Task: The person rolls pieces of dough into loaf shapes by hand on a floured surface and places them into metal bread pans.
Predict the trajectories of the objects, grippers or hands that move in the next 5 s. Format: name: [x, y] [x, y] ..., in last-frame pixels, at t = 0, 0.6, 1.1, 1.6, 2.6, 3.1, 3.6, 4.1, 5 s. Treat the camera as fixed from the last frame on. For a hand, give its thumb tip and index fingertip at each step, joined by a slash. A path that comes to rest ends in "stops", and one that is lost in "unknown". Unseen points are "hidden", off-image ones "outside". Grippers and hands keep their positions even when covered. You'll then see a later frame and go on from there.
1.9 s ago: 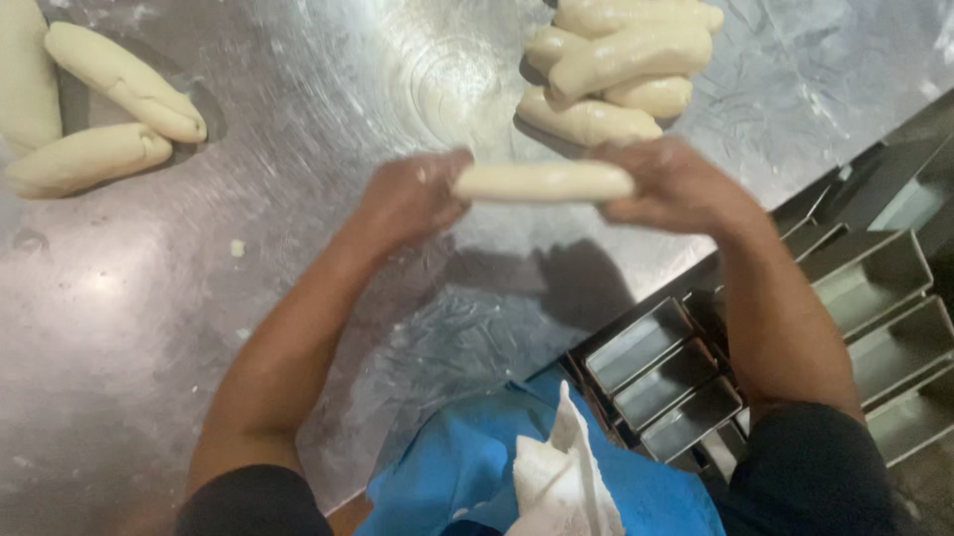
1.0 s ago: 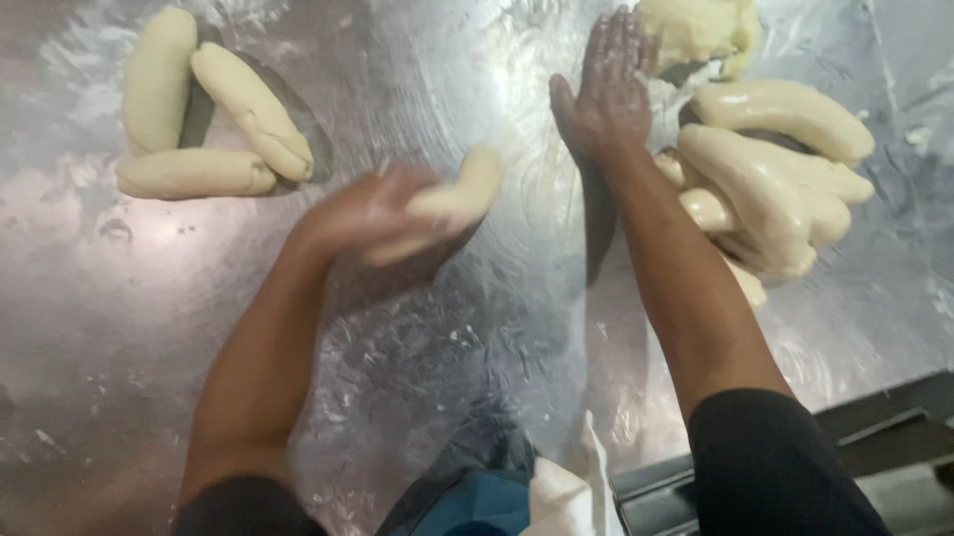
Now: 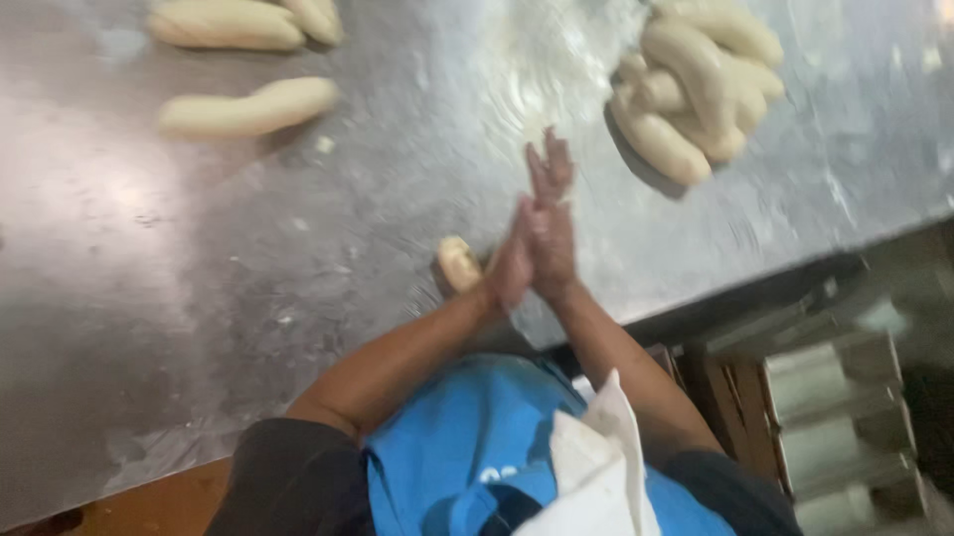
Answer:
long dough log: [461, 266] [496, 294] [519, 242] [457, 255] [446, 238] [557, 220] [679, 52] stops
slender dough log: [247, 112] [247, 112] [247, 112] [247, 112] [247, 112] [247, 112] [289, 85] [294, 89] [400, 194]
left hand: [523, 212]/[547, 177] [501, 308]/[497, 271] [464, 294]/[459, 255] [461, 297]/[443, 240] [450, 258]/[439, 211] [490, 242]/[503, 214] [310, 135]/[282, 65] [284, 108]/[247, 71] [468, 184]/[458, 141]
right hand: [548, 209]/[563, 152] [510, 297]/[499, 257] [535, 227]/[563, 185] [471, 274]/[460, 232] [446, 264]/[448, 215] [642, 231]/[627, 212] [520, 208]/[551, 144] [578, 16]/[614, 1] [506, 209]/[499, 180]

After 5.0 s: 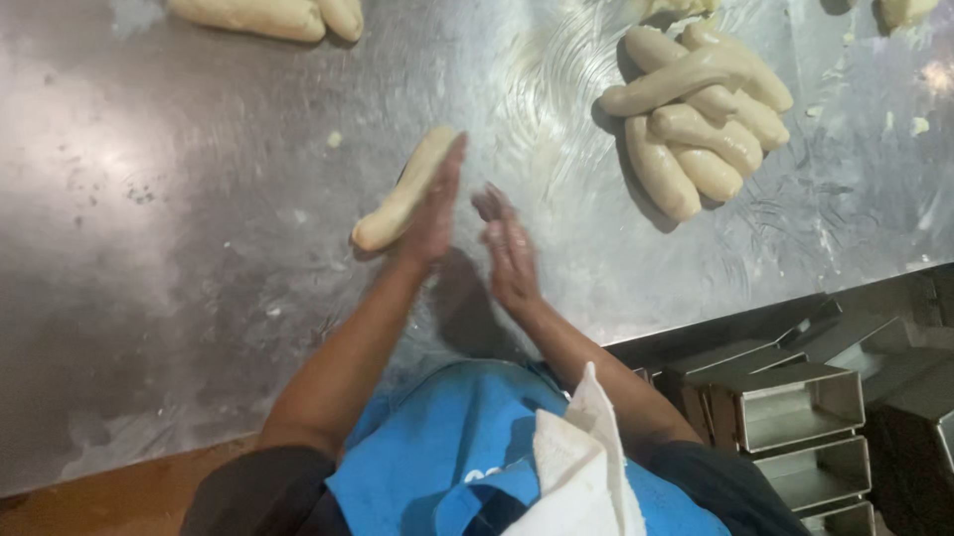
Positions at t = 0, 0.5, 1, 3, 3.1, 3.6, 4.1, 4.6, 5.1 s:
slender dough log: [407, 191] [407, 191] [434, 210] [679, 99] [679, 99] hidden hidden hidden hidden
tapered dough log: [341, 16] [341, 16] [341, 16] [341, 16] outside [524, 227] [522, 253] [485, 254] [522, 306]
left hand: [474, 188]/[467, 144] [435, 174]/[422, 125] [423, 247]/[400, 201] unknown
right hand: [507, 216]/[502, 187] [423, 201]/[429, 136] [409, 251]/[404, 210] [546, 166]/[595, 123] [557, 142]/[605, 106] [561, 217]/[574, 179] [495, 273]/[520, 216] [490, 275]/[510, 228] [543, 325]/[537, 310]

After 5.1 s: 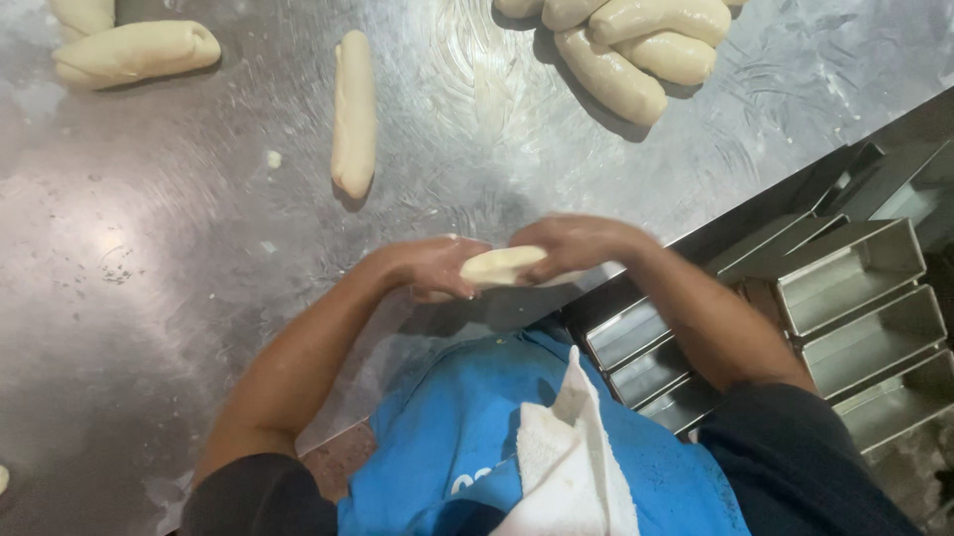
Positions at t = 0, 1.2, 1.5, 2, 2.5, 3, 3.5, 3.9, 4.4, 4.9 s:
tapered dough log: [501, 268] outside outside outside outside outside hidden hidden hidden hidden
seamed dough log: [136, 52] [138, 62] [185, 133] [300, 289] stops
thick dough log: [82, 15] [82, 15] [82, 15] [82, 15] [229, 83] [352, 140] stops
narrow seamed dough log: [353, 115] [353, 115] [353, 115] [353, 115] [353, 115] [442, 221] [484, 213] [461, 229] [513, 390] [631, 430]
left hand: [473, 289]/[489, 255] [145, 83]/[123, 16] [197, 153]/[159, 116] [170, 60]/[79, 27] unknown

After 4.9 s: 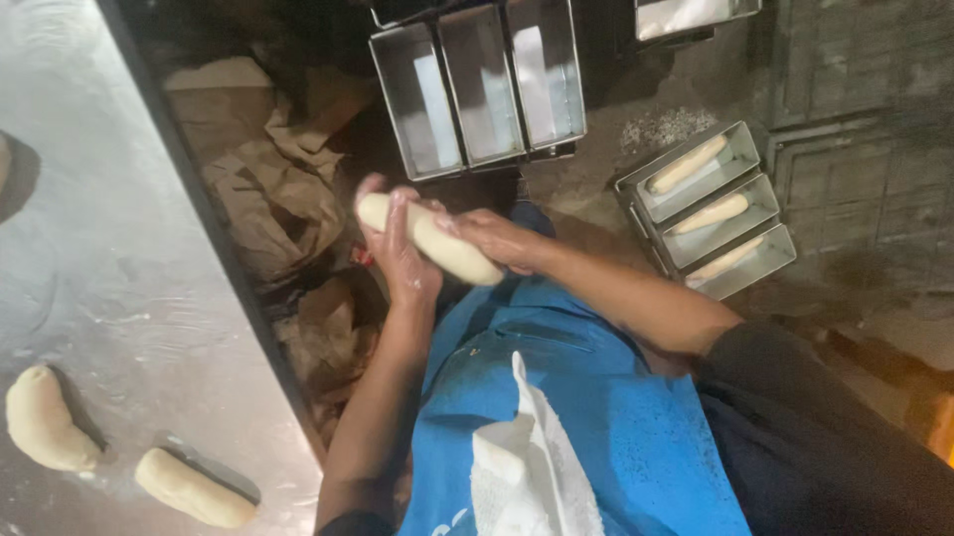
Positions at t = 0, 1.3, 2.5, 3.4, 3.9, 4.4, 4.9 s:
seamed dough log: [195, 488] [195, 488] [195, 488] [218, 426] [243, 389] [356, 289] [496, 210]
narrow seamed dough log: [429, 238] [524, 162] hidden hidden hidden [473, 81] [473, 81]
left hand: [405, 201]/[382, 181] [534, 163]/[502, 130] [152, 294]/[72, 332] [160, 506]/[158, 489] [236, 434]/[192, 448] [307, 340]/[289, 310] [470, 179]/[472, 169]
right hand: [444, 224]/[435, 242] [518, 96]/[521, 91] [395, 89]/[397, 104] [241, 450]/[189, 453] [208, 434]/[143, 429] [274, 319]/[300, 298] [519, 228]/[512, 180]

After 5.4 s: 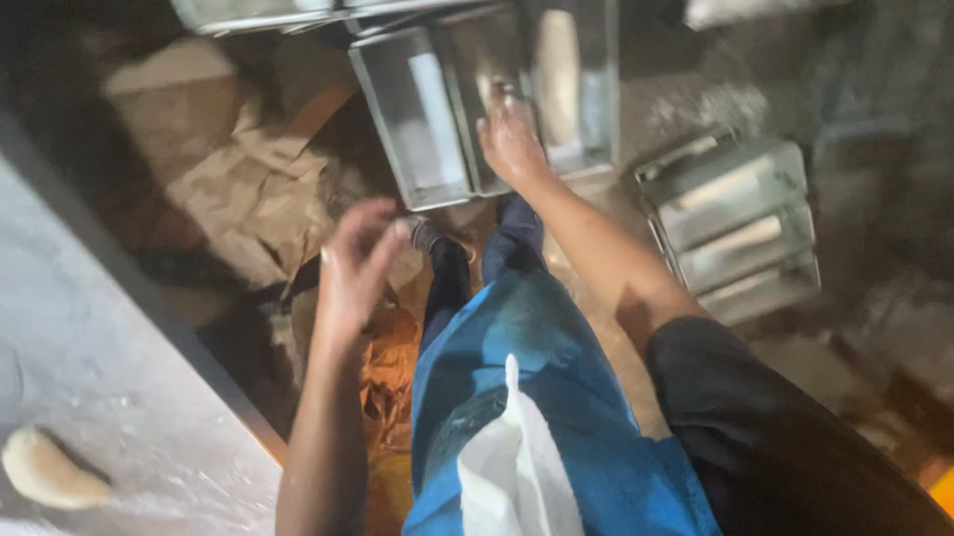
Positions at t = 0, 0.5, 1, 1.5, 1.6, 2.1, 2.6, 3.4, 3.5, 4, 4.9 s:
thick dough log: [49, 471] [49, 471] [14, 464] [127, 459] stops
narrow seamed dough log: [493, 80] [473, 98] hidden hidden hidden hidden hidden hidden hidden hidden hidden
left hand: [400, 233]/[391, 212] [218, 374]/[195, 362] outside/[2, 467] [145, 527]/[113, 527] outside outside outside [62, 485]/[31, 456] [61, 487]/[32, 461] outside [140, 517]/[103, 526]
right hand: [486, 126]/[498, 91] [467, 119]/[476, 89] [105, 240]/[152, 245] outside outside outside outside outside outside outside outside

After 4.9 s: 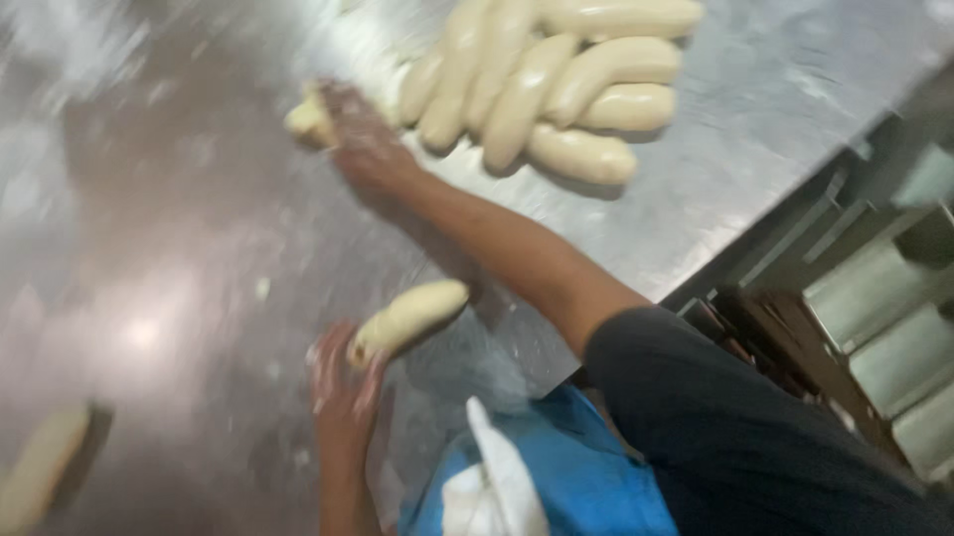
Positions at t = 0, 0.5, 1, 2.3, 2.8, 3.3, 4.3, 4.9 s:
seamed dough log: [713, 408] [713, 408] [713, 408] [713, 408] [713, 408] [713, 408] [706, 478] outside
thick dough log: [408, 320] [407, 341] [425, 367] [657, 491] [684, 482] [687, 366] [681, 409] outside
narrow seamed dough log: hidden hidden hidden [699, 384] [699, 384] [699, 384] [720, 456] outside
yellow lump of butter: [316, 116] [366, 209] [366, 209] hidden hidden hidden hidden hidden
three-compartment metal bread pan: [691, 380] [691, 380] [691, 380] [691, 380] [691, 380] [691, 380] [708, 453] outside
left hand: [382, 367]/[350, 341] [421, 360]/[395, 335] [440, 384]/[405, 354] [698, 479]/[691, 447] [694, 445]/[691, 443] [710, 316]/[701, 319] [669, 382]/[677, 374] outside
right hand: [327, 164]/[323, 105] [427, 368]/[400, 324] [429, 333]/[429, 292] [665, 463]/[633, 435] [693, 483]/[713, 446] [664, 388]/[695, 375] [683, 505]/[693, 509] outside

